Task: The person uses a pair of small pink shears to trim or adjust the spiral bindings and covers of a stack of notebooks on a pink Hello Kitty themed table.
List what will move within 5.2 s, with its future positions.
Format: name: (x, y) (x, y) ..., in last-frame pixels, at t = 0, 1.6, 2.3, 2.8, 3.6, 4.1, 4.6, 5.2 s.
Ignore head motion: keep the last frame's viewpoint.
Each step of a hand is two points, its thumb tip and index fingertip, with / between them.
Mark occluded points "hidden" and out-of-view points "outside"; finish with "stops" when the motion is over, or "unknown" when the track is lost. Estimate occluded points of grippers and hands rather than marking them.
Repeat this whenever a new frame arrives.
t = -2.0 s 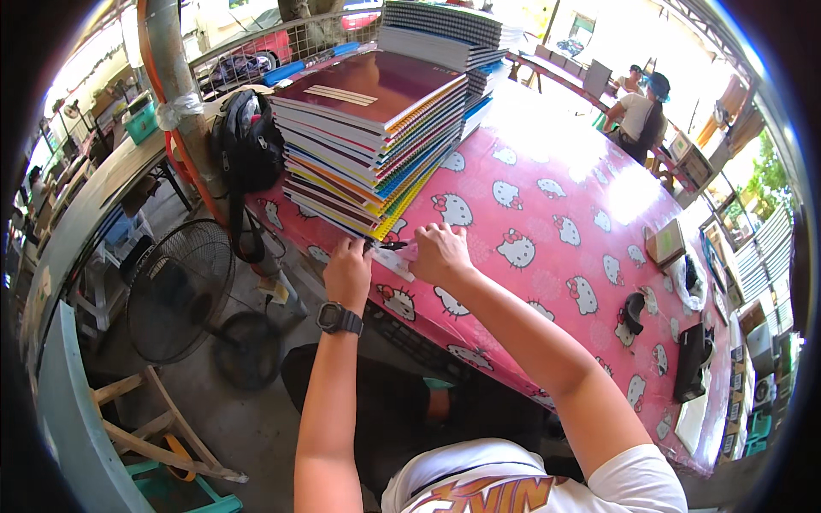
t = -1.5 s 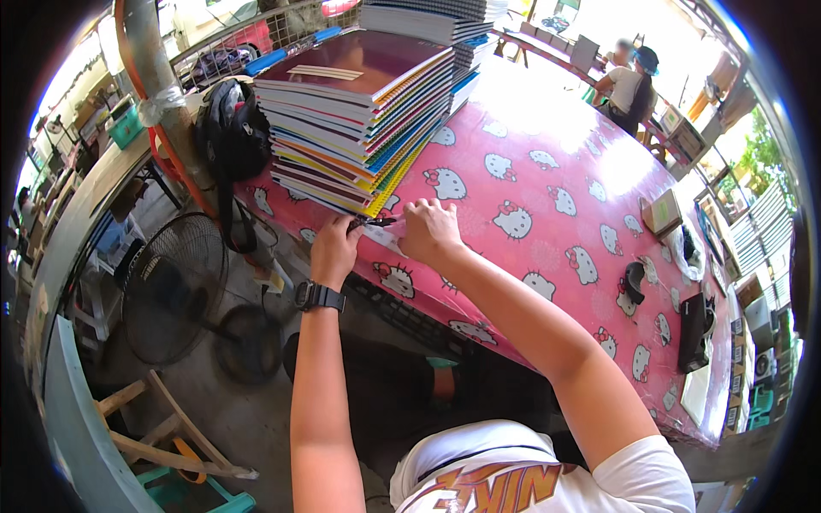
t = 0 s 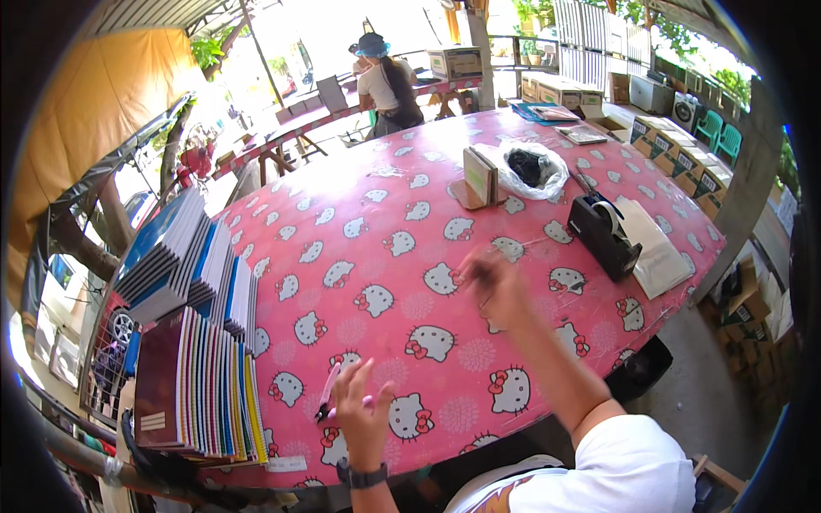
small pink-handled shears: (333, 399) (231, 430) (226, 433) (240, 420) (221, 432) (233, 447) (244, 446) (232, 438)
left hand: (391, 388)/(369, 365) (191, 456)/(175, 429) (190, 456)/(176, 426) (191, 425)/(160, 399) (210, 422)/(172, 376) (212, 424)/(172, 376) (216, 432)/(173, 375) (216, 436)/(171, 374)
right hand: (490, 247)/(476, 258) (259, 442)/(221, 422) (247, 440)/(216, 427) (248, 429)/(240, 425) (242, 443)/(209, 426) (229, 447)/(226, 445) (236, 445)/(235, 448) (246, 446)/(220, 433)

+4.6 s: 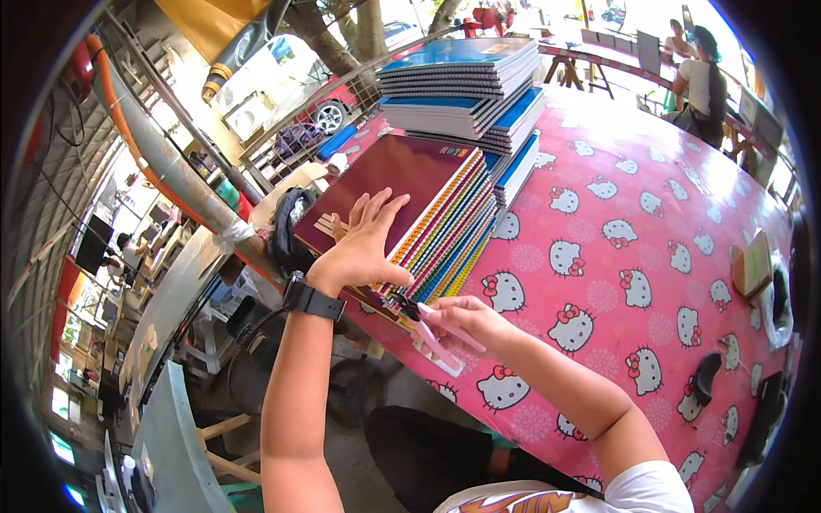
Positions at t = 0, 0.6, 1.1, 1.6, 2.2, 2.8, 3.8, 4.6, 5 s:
small pink-handled shears: (432, 326) (427, 309) (429, 317) (427, 316) (422, 319) (423, 323) stops
right hand: (425, 317)/(414, 315) (429, 323)/(418, 295) (429, 333)/(416, 301) (426, 321)/(415, 316) (424, 335)/(418, 299) (422, 337)/(415, 308) (424, 331)/(417, 326) (425, 339)/(417, 312) (421, 327)/(417, 329)

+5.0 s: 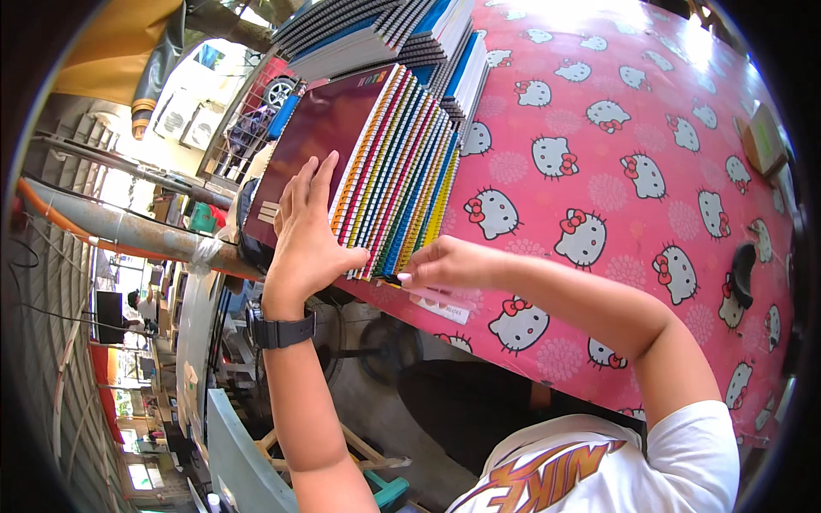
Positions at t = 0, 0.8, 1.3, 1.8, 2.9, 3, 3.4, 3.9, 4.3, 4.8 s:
small pink-handled shears: (409, 280) (433, 278) (432, 281) (427, 281) (435, 280) (435, 280) (433, 278) (433, 277) (433, 288) (450, 278)
right hand: (407, 282)/(407, 284) (434, 295)/(420, 271) (439, 296)/(419, 270) (428, 288)/(423, 280) (439, 294)/(421, 267) (439, 294)/(420, 266) (440, 293)/(421, 265) (423, 274)/(423, 276) (439, 299)/(422, 279) (455, 292)/(436, 266)

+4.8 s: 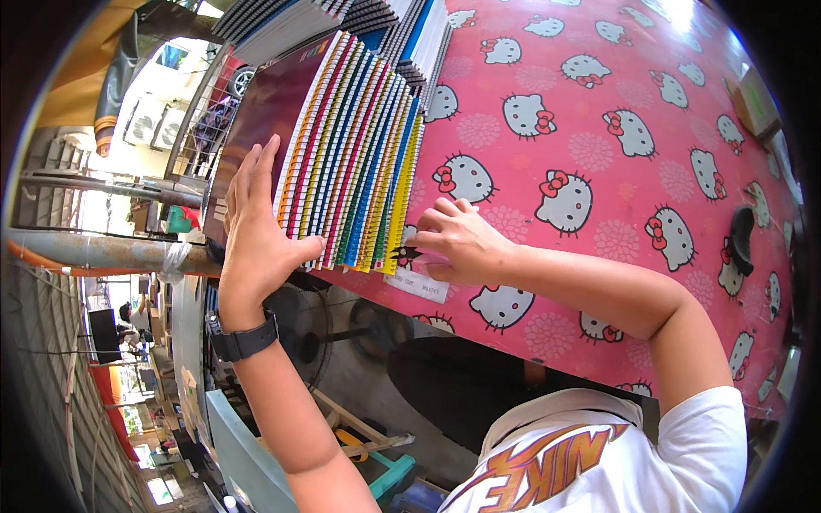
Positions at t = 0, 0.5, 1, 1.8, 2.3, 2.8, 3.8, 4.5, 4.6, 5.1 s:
small pink-handled shears: (423, 256) (417, 255) (461, 234) (420, 258) (415, 256) stops
right hand: (430, 271)/(406, 245) (428, 266)/(405, 244) (453, 264)/(445, 237) (429, 273)/(415, 246) (426, 271)/(407, 244) stops

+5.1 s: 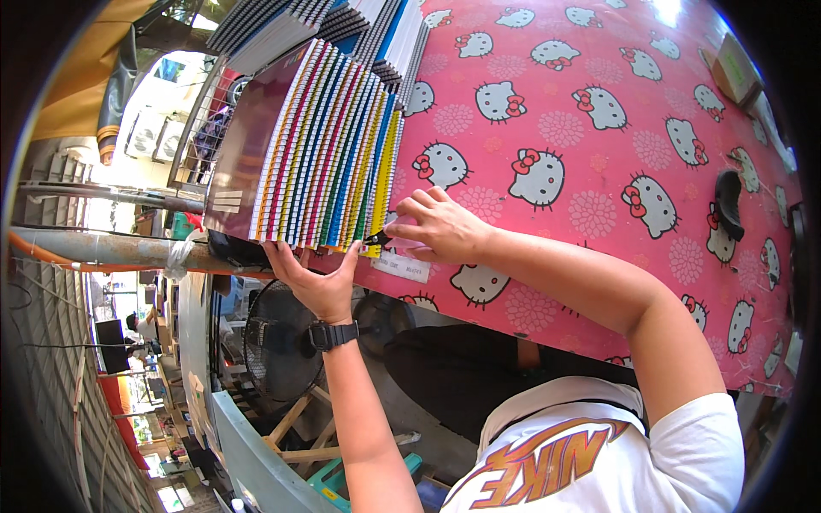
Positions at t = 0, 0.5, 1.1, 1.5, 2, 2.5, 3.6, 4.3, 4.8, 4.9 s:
small pink-handled shears: (398, 237) (400, 241) (401, 242) (423, 242) (425, 248) (416, 242) (418, 243) (418, 256) (441, 182) (437, 173)
left hand: (358, 243)/(277, 238) (356, 243)/(276, 238) (360, 264)/(319, 264) (358, 248)/(356, 253) (358, 254)/(357, 254) (300, 242)/(292, 240) (302, 240)/(292, 235) (301, 239)/(287, 237) (306, 239)/(292, 235) (299, 244)/(288, 239)
right hand: (412, 253)/(390, 232) (387, 239)/(402, 244) (408, 257)/(398, 233) (427, 253)/(421, 228) (437, 267)/(411, 228) (420, 258)/(405, 228) (437, 262)/(410, 219) (429, 252)/(414, 253) (454, 159)/(416, 179) (449, 155)/(419, 164)

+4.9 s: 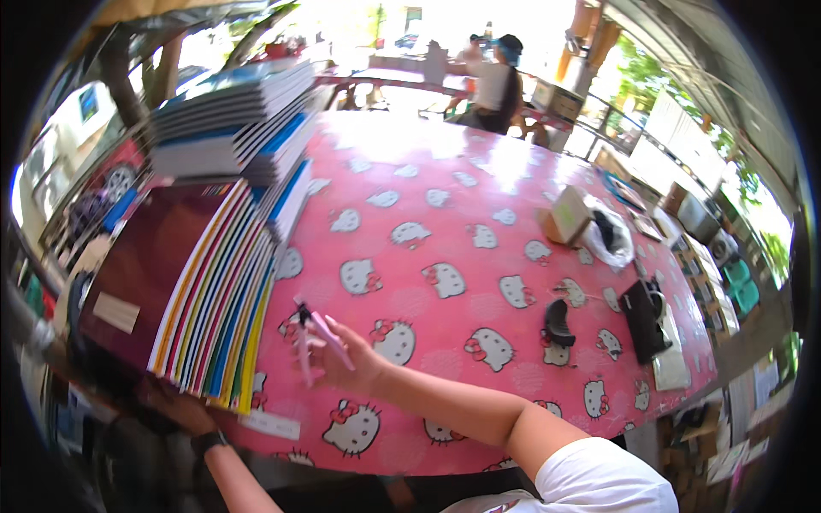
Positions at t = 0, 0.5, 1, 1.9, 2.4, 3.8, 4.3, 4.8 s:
small pink-handled shears: (316, 336) (294, 398) (289, 390) (297, 396) (301, 392) (292, 384) (287, 394) (298, 391)
left hand: (160, 378)/(147, 369) (168, 369)/(150, 363) (170, 368)/(150, 362) (171, 365)/(154, 361) (172, 361)/(153, 357) (251, 395)/(186, 369) (252, 395)/(187, 369) (252, 391)/(193, 372)
right hand: (328, 321)/(298, 326) (309, 417)/(280, 389) (286, 398)/(289, 389) (312, 411)/(286, 385) (293, 392)/(310, 394) (301, 394)/(296, 379) (301, 410)/(280, 386) (292, 383)/(295, 388)

